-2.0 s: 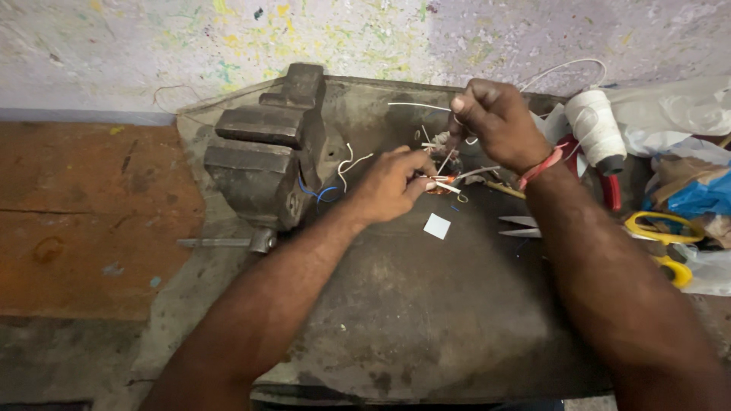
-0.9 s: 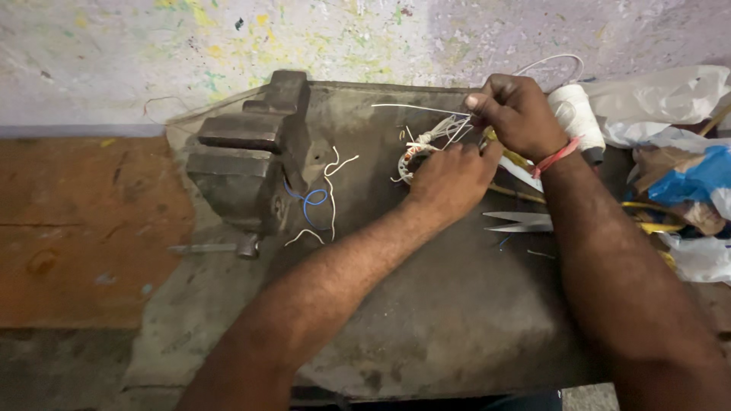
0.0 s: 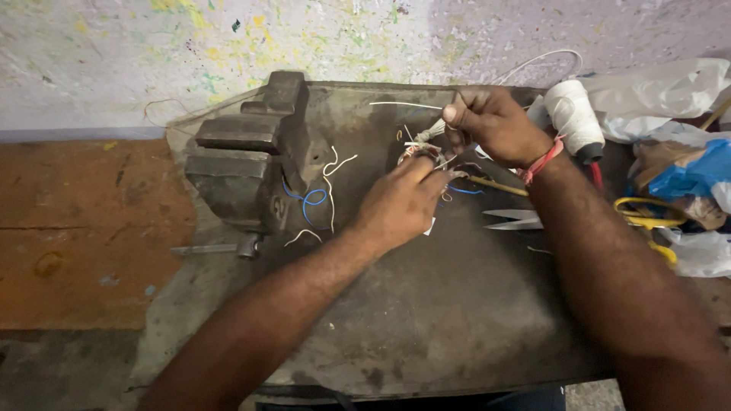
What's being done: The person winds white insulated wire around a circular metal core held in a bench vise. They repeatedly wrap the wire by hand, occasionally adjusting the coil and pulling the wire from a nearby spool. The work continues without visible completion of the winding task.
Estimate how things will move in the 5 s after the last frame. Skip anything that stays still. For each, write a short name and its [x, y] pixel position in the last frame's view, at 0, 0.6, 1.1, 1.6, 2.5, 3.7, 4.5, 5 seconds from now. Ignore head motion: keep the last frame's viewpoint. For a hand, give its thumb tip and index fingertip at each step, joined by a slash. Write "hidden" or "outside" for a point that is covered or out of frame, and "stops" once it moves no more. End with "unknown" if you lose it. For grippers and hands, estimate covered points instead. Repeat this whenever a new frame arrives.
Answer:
length of white binding string: [450, 159] [439, 145] [450, 156] [430, 176] [413, 184] [416, 187] [420, 189] [423, 179]
left hand: [443, 194]/[444, 183] [420, 177]/[421, 174] [409, 177]/[415, 173] [409, 181]/[410, 176] [405, 184]/[408, 176] [384, 151]/[363, 121] [413, 181]/[414, 175] [411, 181]/[417, 175]
right hand: [446, 112]/[454, 130] [427, 159]/[439, 158] [448, 175]/[434, 159] [441, 174]/[436, 166] [430, 198]/[425, 196] [432, 193]/[426, 188] [431, 191]/[427, 185] [427, 168]/[435, 181]

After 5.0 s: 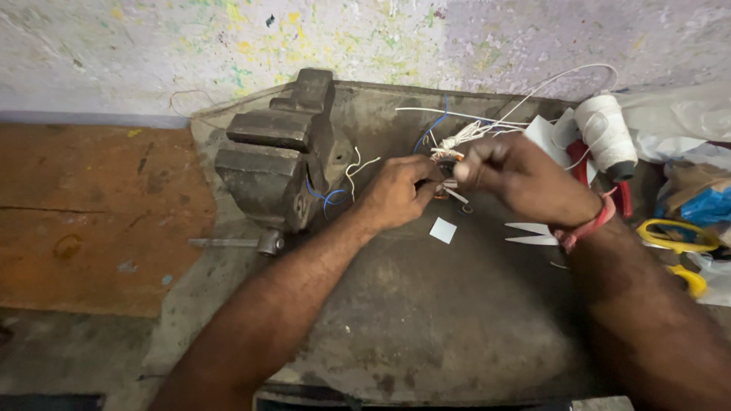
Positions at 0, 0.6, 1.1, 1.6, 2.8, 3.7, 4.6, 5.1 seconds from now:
length of white binding string: [448, 183] [449, 184] [452, 187] [441, 188] [433, 206] [430, 219] [517, 190] [562, 211]
left hand: [434, 183]/[441, 178] [439, 187]/[447, 181] [451, 189]/[443, 181] [444, 190]/[447, 175] [430, 190]/[435, 175] [412, 192]/[434, 172] [433, 258]/[435, 246] [432, 263]/[445, 243]
right hand: [455, 172]/[461, 186] [445, 173]/[458, 187] [448, 173]/[456, 187] [440, 181]/[463, 190] [413, 241]/[425, 227] [454, 244]/[435, 236] [657, 66]/[657, 62] [695, 38]/[674, 21]

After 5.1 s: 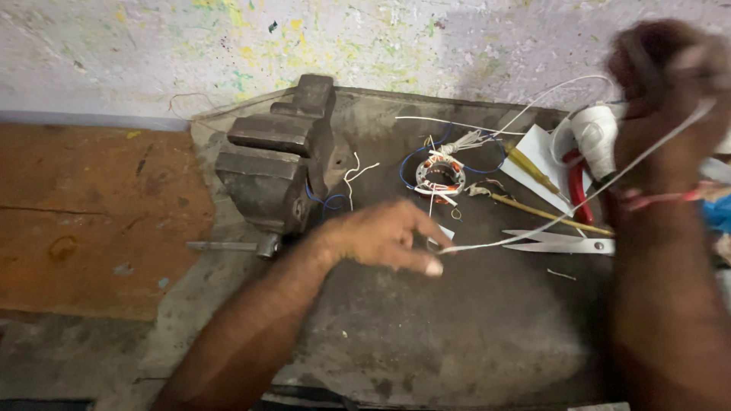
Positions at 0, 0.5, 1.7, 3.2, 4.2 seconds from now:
length of white binding string: [560, 219] [448, 259] [460, 246] [453, 248] [450, 247]
left hand: [432, 270]/[444, 250] [399, 175]/[420, 176] [424, 197]/[428, 191] [434, 207]/[428, 206] [431, 210]/[425, 210]
right hand: [687, 54]/[666, 38] [462, 236]/[425, 236] [432, 221]/[427, 205] [460, 207]/[454, 200] [459, 203]/[455, 199]

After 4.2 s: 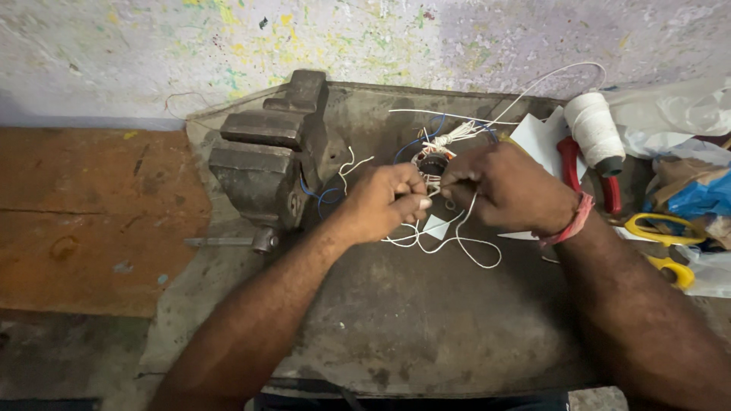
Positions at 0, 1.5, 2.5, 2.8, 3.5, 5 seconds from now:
left hand: [426, 200]/[420, 200] [412, 195]/[401, 192] [416, 199]/[408, 195] [419, 198]/[411, 194] [426, 190]/[419, 190] [436, 191]/[417, 187]
right hand: [454, 191]/[450, 188] [439, 187]/[439, 177] [445, 187]/[439, 177] [442, 188]/[441, 178] [452, 210]/[449, 192] [444, 165]/[439, 158]

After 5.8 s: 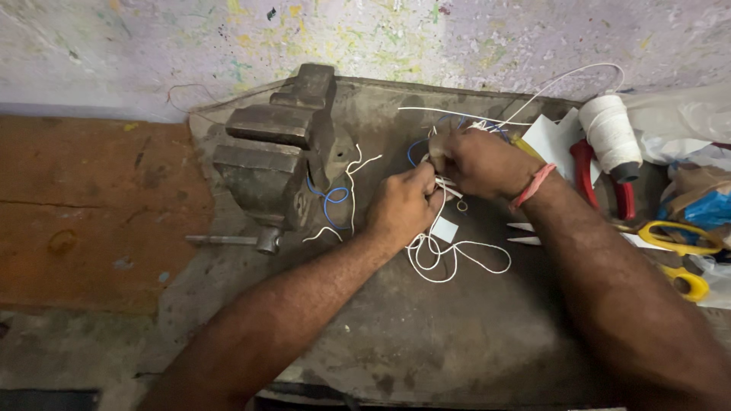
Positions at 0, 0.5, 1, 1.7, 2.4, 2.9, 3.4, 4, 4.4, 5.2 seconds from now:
length of white binding string: [447, 251] [448, 249] [452, 249] [477, 220] [475, 221] [473, 221] [473, 222] [476, 222] [456, 200] [468, 224]
left hand: [444, 188]/[427, 183] [449, 208]/[417, 197] [449, 206]/[410, 194] [450, 202]/[409, 190] [428, 194]/[427, 173] [435, 188]/[432, 177] [432, 184]/[431, 178] [431, 180]/[433, 174] stops
right hand: [441, 170]/[447, 165] [581, 81]/[574, 69] [458, 176]/[451, 177] [521, 136]/[509, 118] [457, 173]/[449, 169] [452, 167]/[444, 166] [450, 163]/[444, 169] [449, 164]/[447, 176] [443, 225]/[444, 216] [474, 171]/[450, 149]

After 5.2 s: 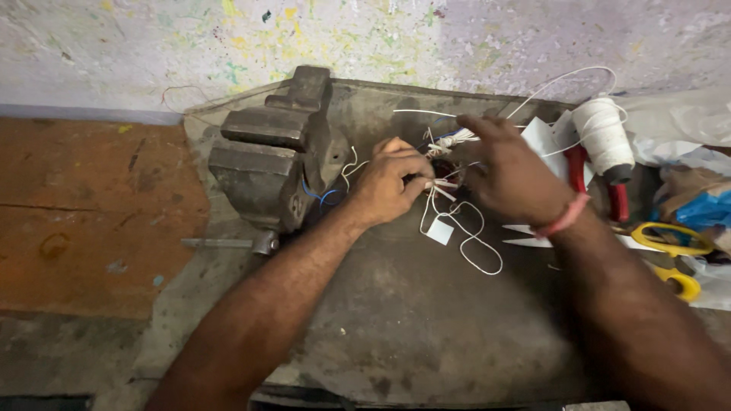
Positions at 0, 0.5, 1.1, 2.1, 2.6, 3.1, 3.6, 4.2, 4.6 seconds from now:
length of white binding string: [461, 226] [461, 225] [447, 209] [446, 180] [470, 147] [471, 166] [470, 175] [449, 158] [443, 169]
left hand: [430, 182]/[429, 178] [428, 181]/[428, 178] [430, 181]/[429, 177] [427, 181]/[428, 177] [427, 181]/[428, 177] [431, 197]/[436, 174] [436, 189]/[436, 180] stops
right hand: [467, 173]/[443, 152] [457, 165]/[458, 163] [470, 173]/[450, 160] [460, 177]/[445, 169] [503, 113]/[495, 121] [486, 124]/[490, 132] [491, 180]/[497, 174] [451, 112]/[450, 135] [434, 123]/[448, 145]

